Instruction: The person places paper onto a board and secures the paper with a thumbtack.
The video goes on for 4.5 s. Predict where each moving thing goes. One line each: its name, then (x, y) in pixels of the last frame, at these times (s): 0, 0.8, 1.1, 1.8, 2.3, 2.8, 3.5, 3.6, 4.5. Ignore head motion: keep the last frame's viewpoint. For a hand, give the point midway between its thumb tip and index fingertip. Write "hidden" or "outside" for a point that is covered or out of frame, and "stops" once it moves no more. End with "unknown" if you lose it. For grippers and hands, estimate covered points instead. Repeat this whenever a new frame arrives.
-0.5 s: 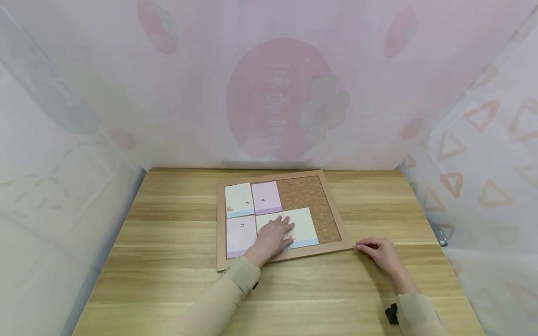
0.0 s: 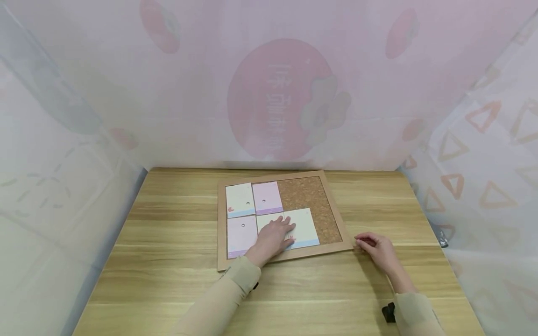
small metal thumbtack: (355, 240) (343, 231) (339, 230) (332, 229) (325, 230) (316, 227) (307, 225) stops
right hand: (348, 239) (336, 232) (332, 230) (325, 229) (318, 229) (309, 226) (300, 223) stops

